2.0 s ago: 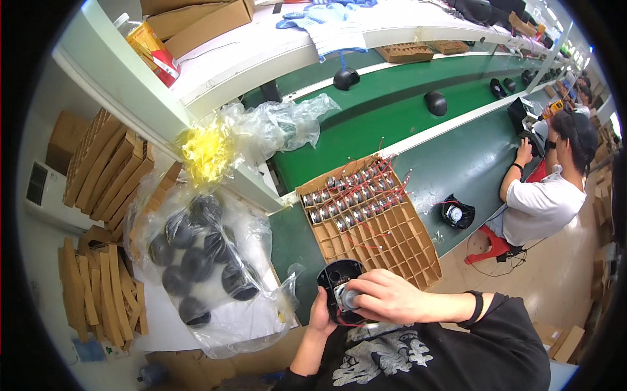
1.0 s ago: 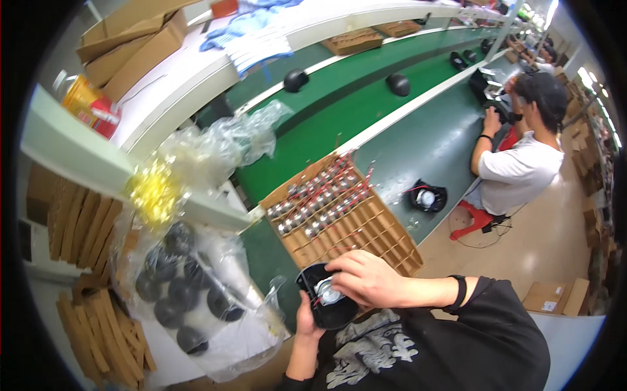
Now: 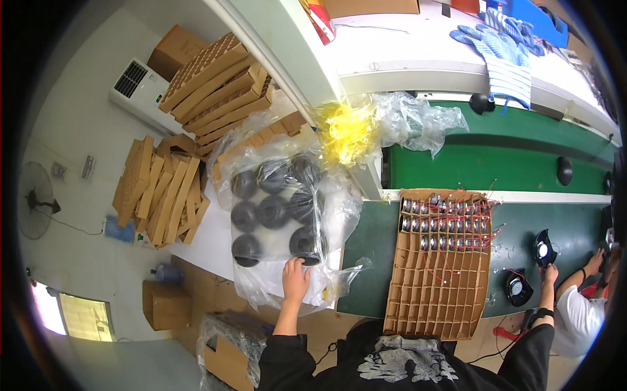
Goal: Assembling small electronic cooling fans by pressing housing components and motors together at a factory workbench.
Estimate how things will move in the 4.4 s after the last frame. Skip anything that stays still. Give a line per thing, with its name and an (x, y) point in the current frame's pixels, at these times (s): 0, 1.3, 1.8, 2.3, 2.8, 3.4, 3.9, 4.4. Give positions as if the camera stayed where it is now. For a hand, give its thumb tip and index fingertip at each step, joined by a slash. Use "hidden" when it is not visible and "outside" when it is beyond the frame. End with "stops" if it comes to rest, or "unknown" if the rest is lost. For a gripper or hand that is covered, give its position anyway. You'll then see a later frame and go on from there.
black housing half with grille: (306, 242) (361, 285) (375, 269) (344, 287) (373, 325) (462, 282) (451, 293) (440, 304)
black domed housing cover: (307, 256) (350, 311) (365, 298) (333, 320) (354, 339) (377, 301) (352, 298) (285, 292)
strip of clear yellowish tape: hidden (366, 298) (380, 288) (351, 138) hidden hidden hidden hidden
strip of clear yellowish tape: hidden hidden hidden hidden hidden hidden (389, 295) (360, 122)
left hand: (308, 269)/(302, 259) (330, 282)/(340, 271) (364, 268)/(356, 256) (325, 307)/(318, 278) (341, 295)/(367, 282) (343, 264)/(353, 284) (328, 260)/(337, 277) (271, 281)/(281, 274)
right hand: (549, 261)/(547, 260) (365, 320)/(379, 308) (384, 299)/(389, 300) (352, 140)/(384, 161) (380, 347)/(368, 299) (456, 296)/(474, 266) (400, 304)/(402, 292) (368, 126)/(395, 136)

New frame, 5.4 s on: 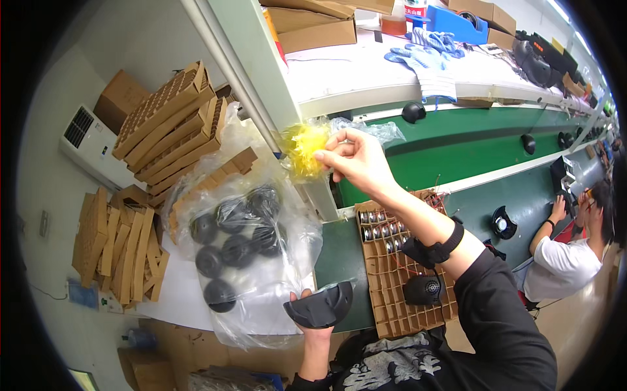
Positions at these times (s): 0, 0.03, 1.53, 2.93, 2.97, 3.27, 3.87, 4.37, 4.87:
black housing half with grille: (423, 290) (423, 290) (423, 290) (423, 290) (423, 290) (423, 290) (425, 289) (381, 336) (343, 335)
black domed housing cover: (319, 307) (319, 307) (311, 190) (488, 180) (486, 176) (480, 152) stops
strip of clear yellowish tape: (316, 154) (319, 153) (302, 156) hidden hidden hidden hidden hidden hidden
left hand: (290, 295)/(305, 301) (290, 294)/(305, 301) (297, 162)/(287, 170) (378, 295)/(375, 280) (378, 296)/(376, 282) (381, 303)/(376, 292) (382, 295)/(381, 287) (371, 314)/(394, 310) (318, 326)/(350, 314)
right hand: (320, 152)/(321, 154) (323, 151)/(323, 154) (307, 155)/(316, 151) (464, 183)/(462, 191) (468, 174)/(464, 183) (460, 166)/(458, 175) (437, 292)/(431, 273) (390, 310)/(381, 322) (392, 244)/(391, 241)

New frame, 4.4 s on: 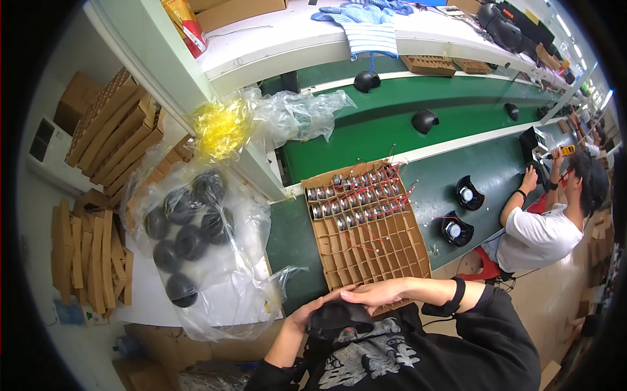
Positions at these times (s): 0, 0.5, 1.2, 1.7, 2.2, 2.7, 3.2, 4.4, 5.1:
black housing half with grille: (339, 321) (300, 321) (300, 325) (303, 321) (302, 307) (307, 287) (325, 289) (379, 268) (443, 173)
silver motor with red wire: (341, 224) (344, 222) (342, 223) (362, 239) (360, 268) (367, 270) (329, 290) (380, 268) (442, 175)
left hand: (322, 300)/(351, 292) (273, 314)/(305, 298) (273, 319)/(301, 303) (276, 312)/(305, 299) (276, 300)/(307, 284) (285, 285)/(315, 270) (295, 278)/(329, 271) (341, 255)/(368, 255) (209, 302)/(197, 299)
right hand: (342, 295)/(338, 305) (347, 220)/(346, 217) (346, 223)/(345, 219) (371, 243)/(367, 231) (363, 263)/(363, 257) (374, 277)/(368, 264) (344, 305)/(340, 288) (386, 244)/(379, 238) (449, 186)/(447, 186)

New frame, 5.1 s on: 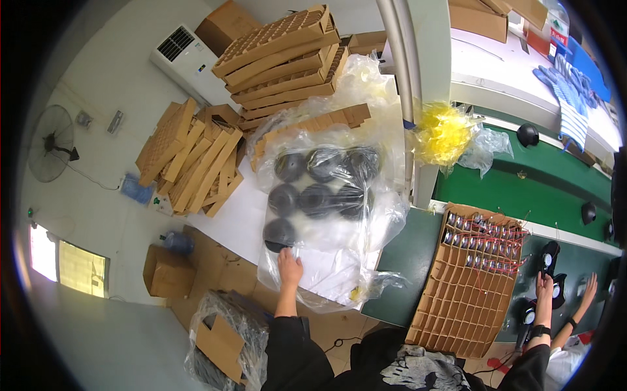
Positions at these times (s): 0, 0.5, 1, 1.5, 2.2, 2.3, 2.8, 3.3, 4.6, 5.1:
black housing half with grille: (280, 236) (282, 234) (386, 289) (427, 294) (371, 261) (379, 272) (394, 330) (463, 287) (319, 267) (367, 283)
black domed housing cover: (280, 232) (282, 229) (393, 280) (442, 287) (369, 256) (378, 268) (432, 330) (526, 238) (580, 198) (580, 198)
strip of clear yellowish tape: hidden hidden (399, 286) (444, 294) (466, 153) (454, 133) hidden hidden hidden hidden
strip of clear yellowish tape: hidden hidden hidden hidden hidden hidden hidden hidden (495, 206) (454, 149)
left hand: (299, 259)/(289, 250) (292, 238)/(280, 231) (352, 285)/(360, 280) (400, 302)/(404, 277) (365, 274)/(351, 249) (367, 291)/(357, 259) (380, 290)/(406, 273) (435, 259)/(444, 278) (299, 261)/(315, 247) (331, 260)/(349, 267)
right hand: (547, 275)/(545, 273) (527, 288)/(529, 281) (419, 318)/(431, 279) (445, 312)/(454, 309) (470, 172)/(478, 176) (453, 135)/(464, 146) (420, 347)/(411, 292) (522, 234)/(524, 232) (505, 196)/(511, 189) (459, 149)/(494, 128)

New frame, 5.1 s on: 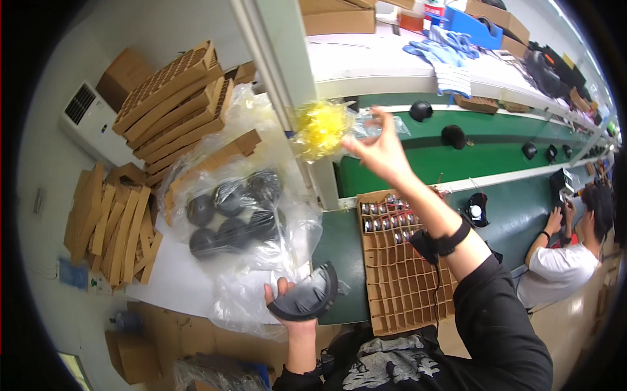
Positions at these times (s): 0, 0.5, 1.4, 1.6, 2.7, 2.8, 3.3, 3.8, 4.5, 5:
black housing half with grille: (306, 294) (394, 300) (343, 317) (345, 313) (363, 301) (365, 301) (378, 304) (378, 304) (399, 297) (432, 244)
silver motor with red wire: (398, 238) (398, 238) (397, 238) (401, 237) (414, 274) (416, 284) (387, 301) (386, 300) (412, 289) (430, 248)
left hand: (263, 286)/(282, 286) (333, 288)/(344, 266) (319, 308)/(336, 302) (318, 305)/(340, 295) (341, 298)/(356, 292) (344, 299)/(355, 290) (354, 301)/(364, 289) (355, 302)/(362, 289) (361, 296)/(370, 287) (380, 263)/(390, 261)
right hand: (343, 140)/(373, 112) (389, 312)/(383, 279) (397, 239)/(397, 237) (407, 240)/(403, 232) (415, 287)/(413, 268) (417, 299)/(416, 277) (386, 319)/(384, 306) (385, 318)/(383, 306) (396, 299)/(399, 282) (437, 234)/(432, 230)

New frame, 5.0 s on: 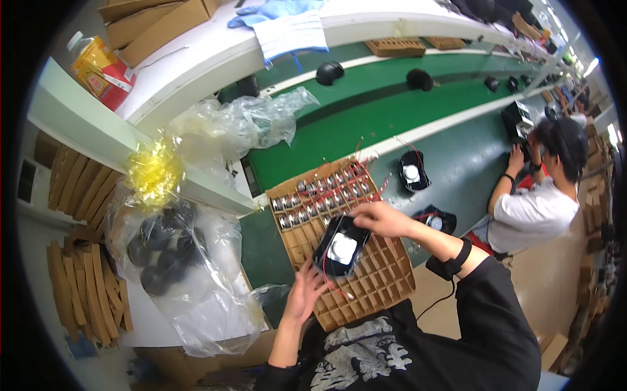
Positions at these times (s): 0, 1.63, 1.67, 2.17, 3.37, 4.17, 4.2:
black housing half with grille: (341, 246) (439, 180) stops
silver motor with red wire: (342, 248) (436, 183) stops
black spherical housing: (172, 264) (225, 331) (228, 331) (252, 324) (227, 296) (252, 348) (253, 355)
left hand: (297, 271)/(314, 259) (201, 348)/(207, 334) (202, 349)/(208, 334) (245, 359)/(236, 332) (244, 308)/(210, 300) (212, 345)/(224, 312) (211, 340)/(234, 309)
right hand: (357, 222)/(351, 217) (291, 339)/(282, 324) (282, 342)/(272, 323) (280, 328)/(275, 321) (267, 322)/(271, 321) (259, 356)/(212, 315) (288, 377)/(222, 338)

